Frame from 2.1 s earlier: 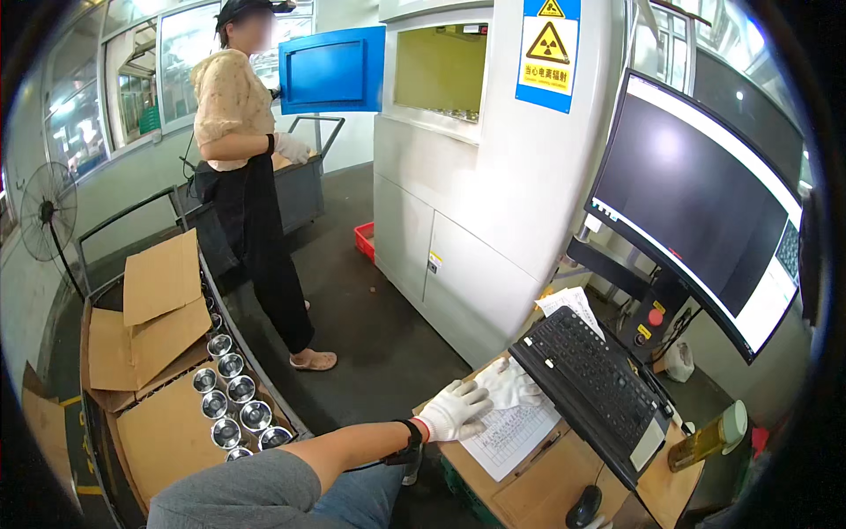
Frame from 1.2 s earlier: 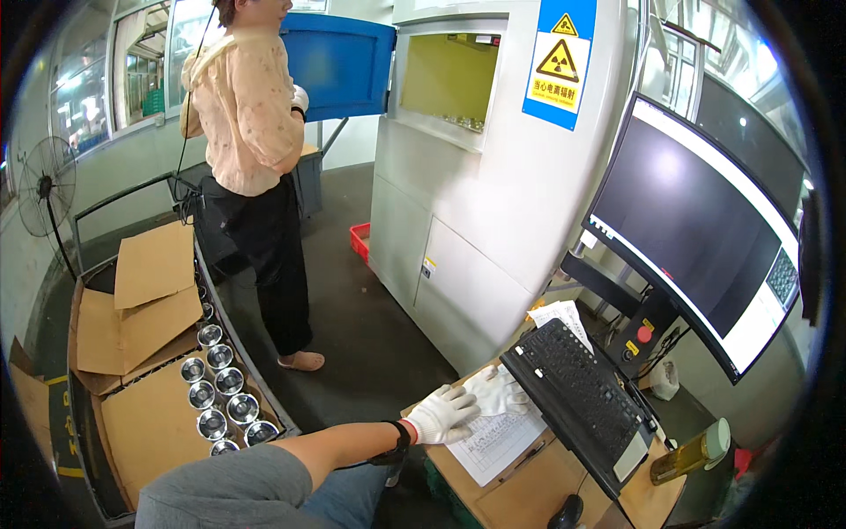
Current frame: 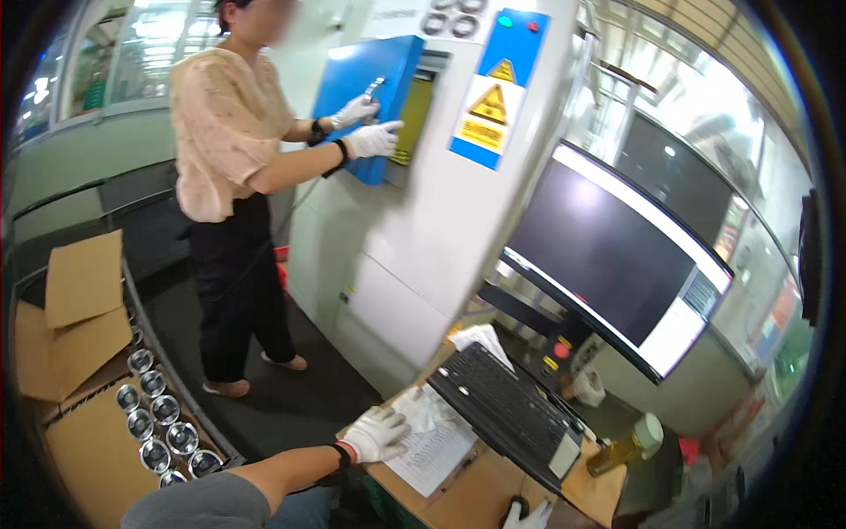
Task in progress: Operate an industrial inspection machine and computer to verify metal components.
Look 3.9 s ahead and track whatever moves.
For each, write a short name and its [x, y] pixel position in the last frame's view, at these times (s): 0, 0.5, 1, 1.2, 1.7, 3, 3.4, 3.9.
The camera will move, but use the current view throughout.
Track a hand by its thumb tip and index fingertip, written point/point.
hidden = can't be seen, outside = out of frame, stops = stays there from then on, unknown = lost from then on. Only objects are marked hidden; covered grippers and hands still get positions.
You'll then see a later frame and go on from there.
right hand: [513, 502]/[545, 494] [495, 510]/[526, 497] [493, 510]/[523, 495] [497, 509]/[524, 496] [496, 508]/[520, 497] [495, 507]/[512, 495] stops

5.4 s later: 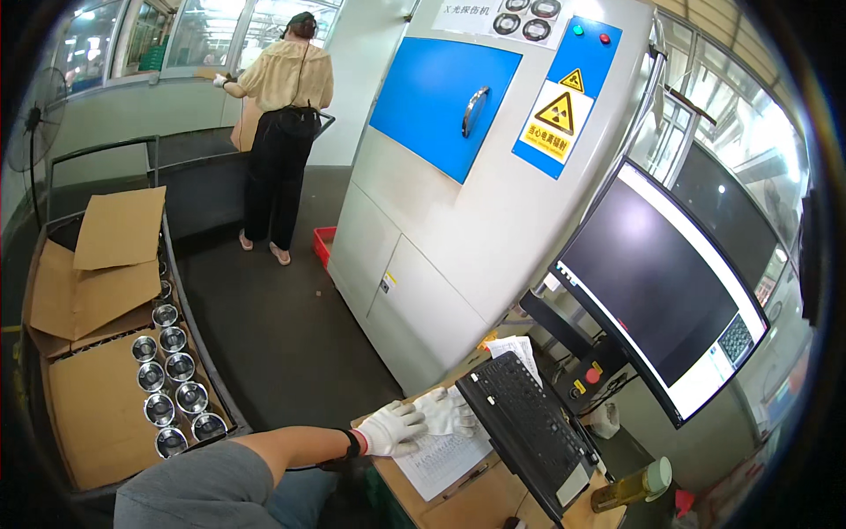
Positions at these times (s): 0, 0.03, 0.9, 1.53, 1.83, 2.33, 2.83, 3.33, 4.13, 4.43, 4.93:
right hand: outside/[522, 524] outside/[522, 523] outside outside/[520, 525] outside/[516, 522] [489, 527]/[513, 519] stops

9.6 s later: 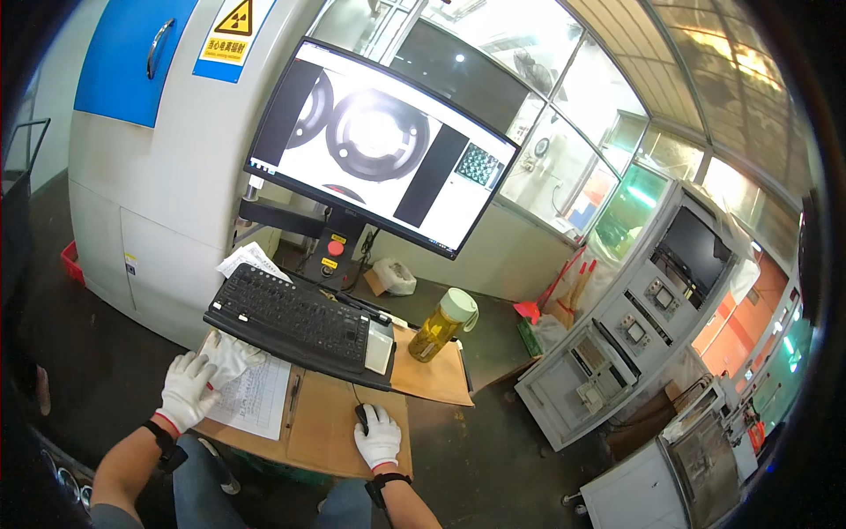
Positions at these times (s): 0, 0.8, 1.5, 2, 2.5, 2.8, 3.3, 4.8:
left hand: [215, 394]/[209, 372] [277, 518]/[280, 524] [302, 498]/[306, 485] [273, 516]/[266, 507] [260, 414]/[246, 408] [233, 403]/[237, 380] [227, 409]/[229, 389] [234, 408]/[236, 387]

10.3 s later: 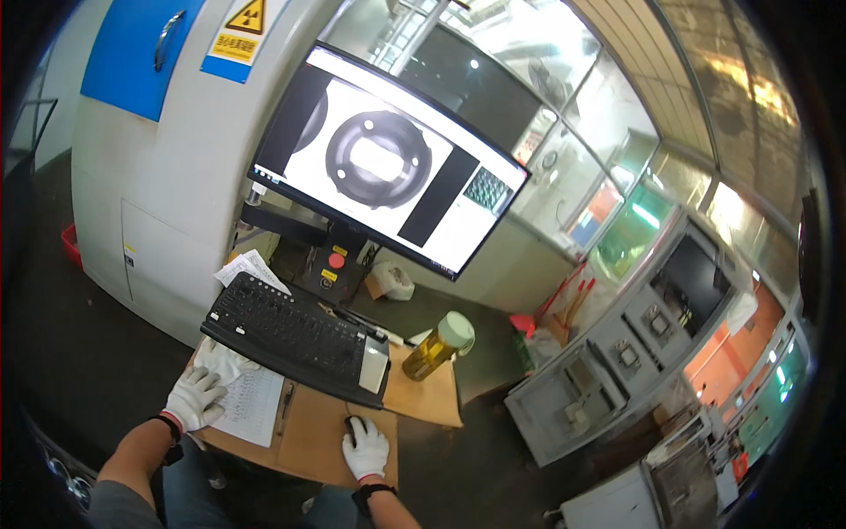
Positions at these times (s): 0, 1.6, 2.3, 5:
left hand: [220, 412]/[222, 393] [225, 412]/[228, 391] [205, 399]/[214, 381] unknown
right hand: [347, 436]/[352, 419] [355, 440]/[363, 422] [349, 440]/[356, 424] [323, 421]/[331, 414]

